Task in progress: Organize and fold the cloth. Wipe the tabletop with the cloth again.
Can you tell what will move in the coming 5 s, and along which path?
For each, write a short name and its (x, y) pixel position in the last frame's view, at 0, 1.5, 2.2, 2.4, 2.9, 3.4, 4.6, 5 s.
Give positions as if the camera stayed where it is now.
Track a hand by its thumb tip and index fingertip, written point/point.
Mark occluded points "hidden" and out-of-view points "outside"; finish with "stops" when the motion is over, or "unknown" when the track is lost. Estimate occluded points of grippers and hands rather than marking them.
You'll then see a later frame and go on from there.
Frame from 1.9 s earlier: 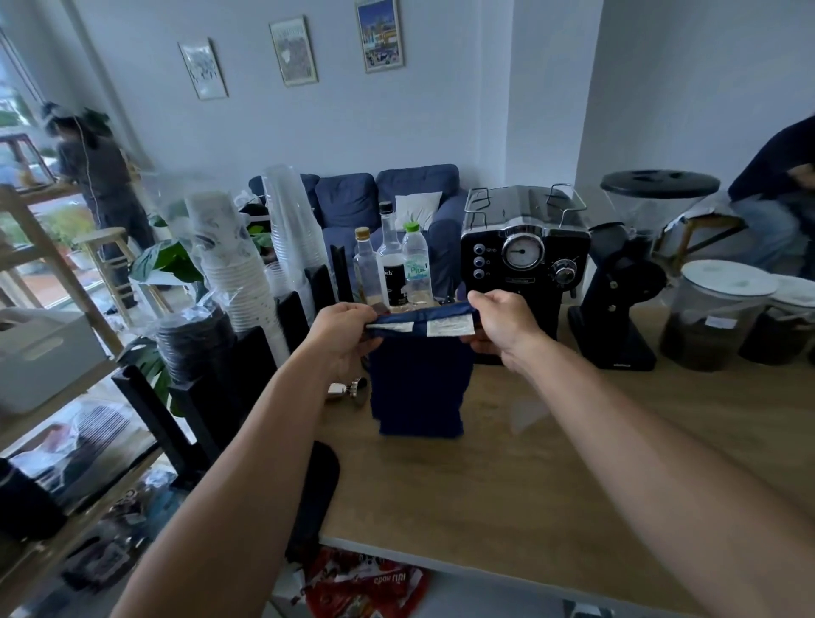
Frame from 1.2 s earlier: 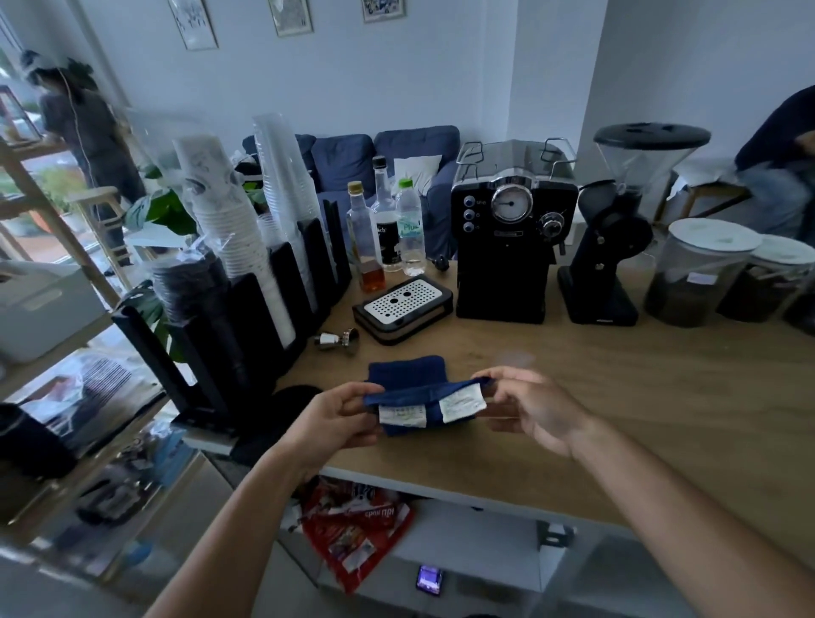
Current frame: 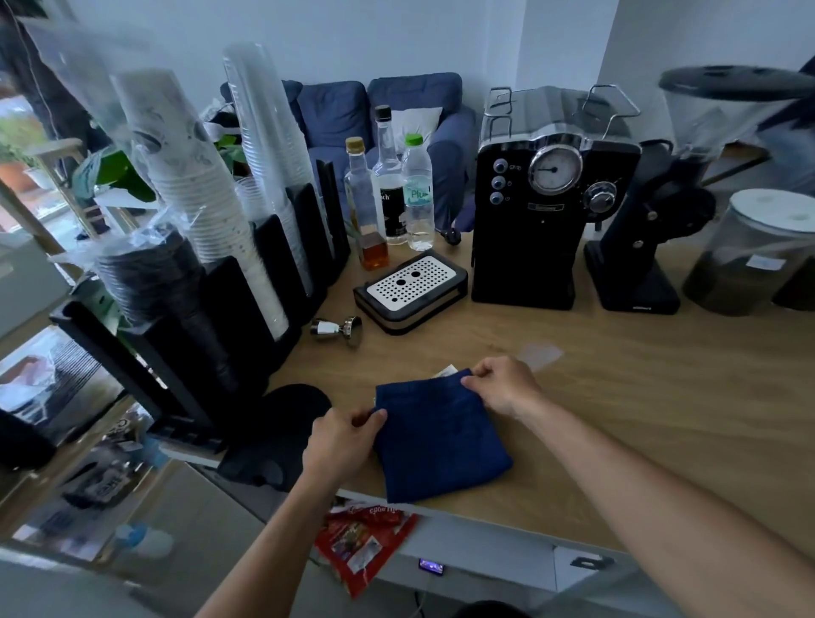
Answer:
blue cloth: (438, 436) (446, 433) (568, 419) (598, 391) (560, 352) (575, 365) (572, 349) (587, 348)
left hand: (384, 406)/(383, 415) (359, 453)/(352, 426) (467, 405)/(443, 362) (512, 389)/(480, 340) (513, 380)/(483, 330) (513, 383)/(486, 334) (512, 385)/(486, 326) (517, 386)/(490, 327)
right hand: (462, 376)/(468, 383) (404, 420)/(403, 386) (564, 396)/(577, 366) (591, 370)/(606, 340) (540, 347)/(537, 319) (549, 356)/(555, 327) (537, 345)/(549, 316) (551, 339)/(569, 315)

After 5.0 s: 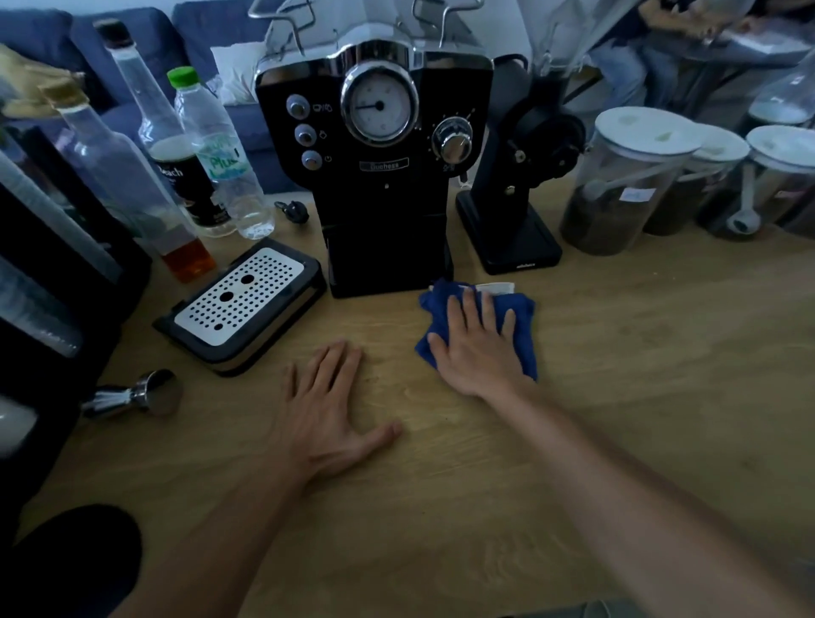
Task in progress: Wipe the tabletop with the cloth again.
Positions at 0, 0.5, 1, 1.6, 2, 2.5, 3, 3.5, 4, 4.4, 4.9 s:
blue cloth: (478, 334) (478, 338) (474, 351) (475, 337) (504, 453) (534, 555) (482, 376) (439, 374) (482, 569) (471, 529) (405, 339)
left hand: (400, 422)/(357, 338) (398, 424)/(356, 341) (399, 424)/(355, 339) (396, 423)/(354, 338) (395, 425)/(356, 346) (381, 429)/(341, 366) (365, 427)/(327, 364) (360, 423)/(327, 360) (350, 463)/(316, 397) (323, 456)/(294, 393) (325, 452)/(294, 388)
right hand: (435, 333)/(451, 296) (428, 343)/(446, 300) (429, 361)/(435, 316) (431, 344)/(442, 300) (459, 470)/(452, 406) (493, 568)/(482, 504) (455, 357)/(465, 326) (410, 378)/(403, 341) (454, 602)/(433, 534) (439, 511)/(437, 447) (375, 323)/(385, 300)

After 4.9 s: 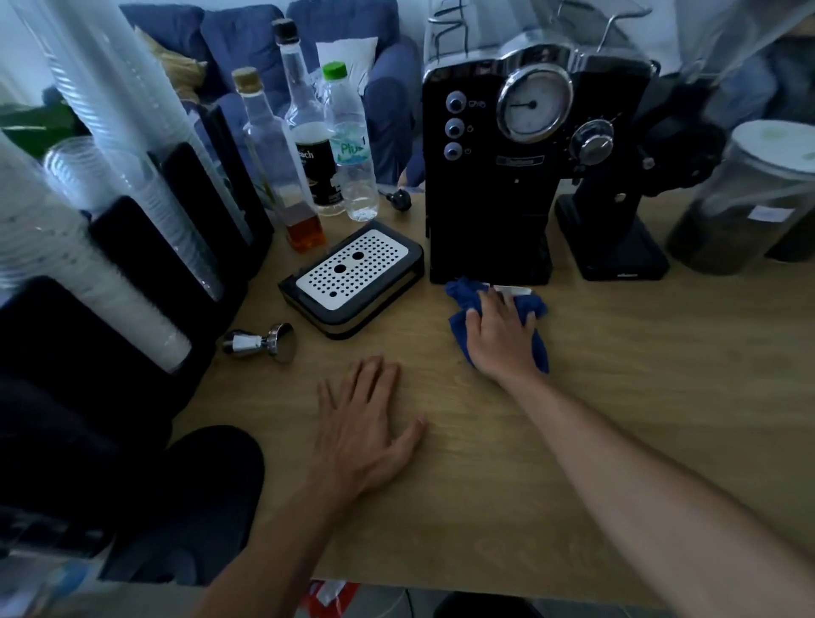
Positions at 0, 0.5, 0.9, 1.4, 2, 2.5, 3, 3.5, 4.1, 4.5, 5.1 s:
blue cloth: (498, 327) (499, 450) (523, 559) (469, 369) (439, 345) (494, 531) (463, 448) (419, 343) (435, 509) (451, 583) (378, 379)
left hand: (423, 414)/(395, 355) (390, 406)/(385, 363) (381, 444)/(371, 392) (362, 429)/(358, 378) (350, 418)/(352, 377) (354, 437)/(346, 395) (310, 459)/(305, 405) (302, 452)/(303, 402) (294, 452)/(305, 407) (262, 444)/(263, 415) (239, 465)/(236, 443)
right hand: (472, 308)/(481, 288) (470, 466)/(452, 411) (483, 584)/(470, 521) (447, 347)/(456, 320) (408, 346)/(408, 313) (454, 560)/(442, 497) (436, 422)/(442, 380) (384, 334)/(393, 308) (400, 536)/(384, 481) (413, 576)/(398, 511) (346, 362)/(354, 334)

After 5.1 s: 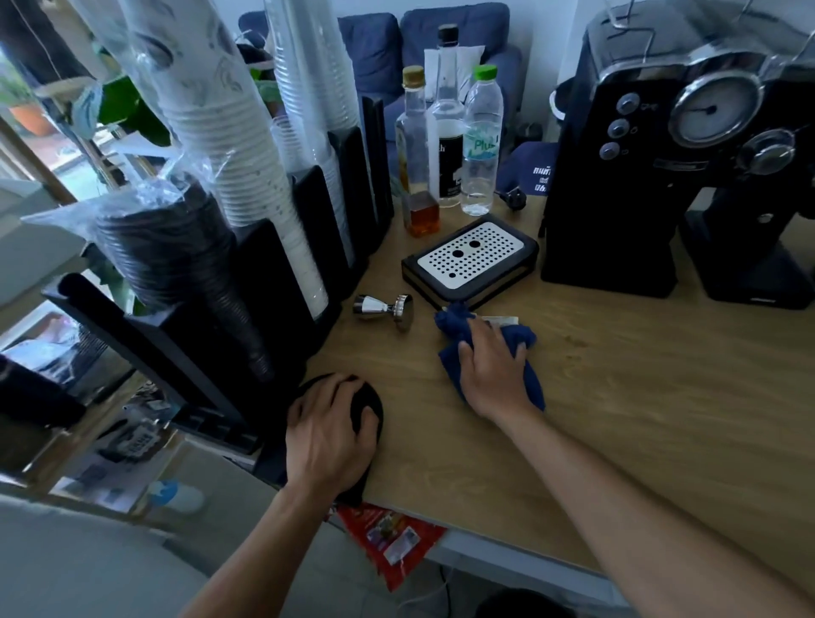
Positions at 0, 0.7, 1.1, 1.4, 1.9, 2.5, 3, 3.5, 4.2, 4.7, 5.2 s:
blue cloth: (489, 359) (511, 498) (508, 499) (463, 406) (445, 359) (443, 457) (439, 445) (443, 456) (448, 452) stops
left hand: (367, 408)/(358, 391) (358, 411)/(350, 392) (357, 411)/(351, 390) (351, 414)/(350, 390) (350, 412)/(350, 386) (334, 415)/(346, 387) (337, 418)/(347, 389) (428, 424)/(411, 380) (441, 443)/(429, 378) (439, 451)/(415, 373) (442, 451)/(420, 376)
right hand: (464, 337)/(469, 315) (481, 523)/(459, 487) (472, 485)/(464, 438) (433, 388)/(433, 356) (412, 343)/(417, 317) (392, 475)/(403, 430) (375, 452)/(399, 386) (449, 486)/(464, 390) (442, 495)/(464, 390) (470, 462)/(493, 394) (480, 479)/(494, 394)

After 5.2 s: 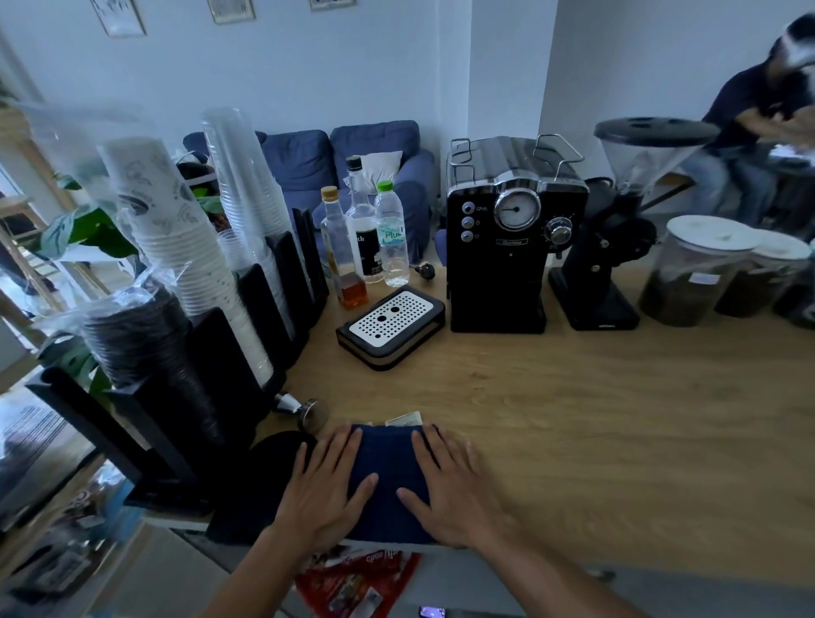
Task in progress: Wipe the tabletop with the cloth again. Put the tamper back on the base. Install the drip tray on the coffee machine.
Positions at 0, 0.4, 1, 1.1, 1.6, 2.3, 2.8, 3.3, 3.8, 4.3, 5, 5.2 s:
blue cloth: (388, 483) (390, 484) (423, 487) (438, 489) stops
metal coffee tamper: (301, 409) (301, 409) (301, 409) (301, 409) (301, 409) (294, 390) (287, 408) (272, 446) stops
left hand: (372, 474)/(356, 421) (369, 475)/(354, 422) (402, 477)/(379, 422) (419, 473)/(392, 421) (327, 463)/(293, 432) (306, 483)/(264, 465) (308, 480)/(255, 463) (308, 473)/(256, 463) (289, 483)/(255, 476) (344, 404)/(350, 437) (372, 343)/(358, 340) (371, 345)/(357, 342)
right hand: (402, 490)/(416, 425) (402, 475)/(415, 426) (439, 499)/(440, 436) (455, 500)/(454, 436) (391, 419)/(400, 400) (308, 396)/(318, 385) (289, 420)/(291, 409) (266, 458)/(263, 439) (270, 457)/(263, 431) (398, 366)/(398, 393) (433, 304)/(435, 300) (436, 307)/(433, 306)

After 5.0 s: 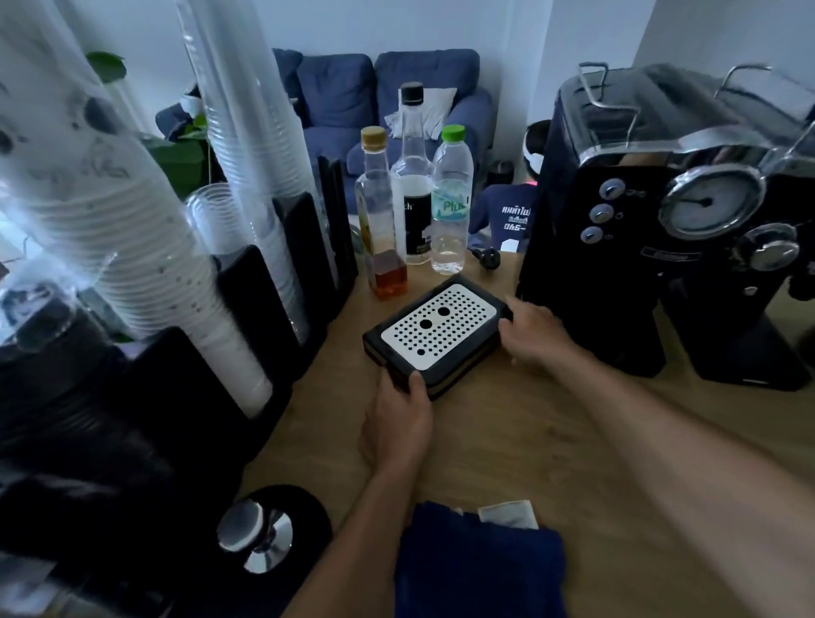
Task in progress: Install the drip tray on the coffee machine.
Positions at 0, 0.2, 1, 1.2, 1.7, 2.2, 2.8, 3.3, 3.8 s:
black drip tray with perforated metal plate: (438, 333) (437, 333) (498, 370) (568, 394) (619, 379) (607, 340) (599, 324) stops
left hand: (413, 369)/(392, 356) (411, 371)/(390, 357) (452, 406)/(426, 373) (518, 421)/(489, 382) (597, 432)/(560, 365) (580, 382)/(545, 326) (577, 346)/(530, 317) (568, 367)/(507, 326) (480, 501)/(443, 430)
right hand: (502, 317)/(502, 306) (506, 321)/(500, 315) (569, 399)/(588, 370) (642, 441)/(659, 416) (636, 437)/(697, 412) (622, 388)/(678, 372) (627, 358)/(680, 350) (646, 381)/(703, 359) (567, 498)/(587, 425)

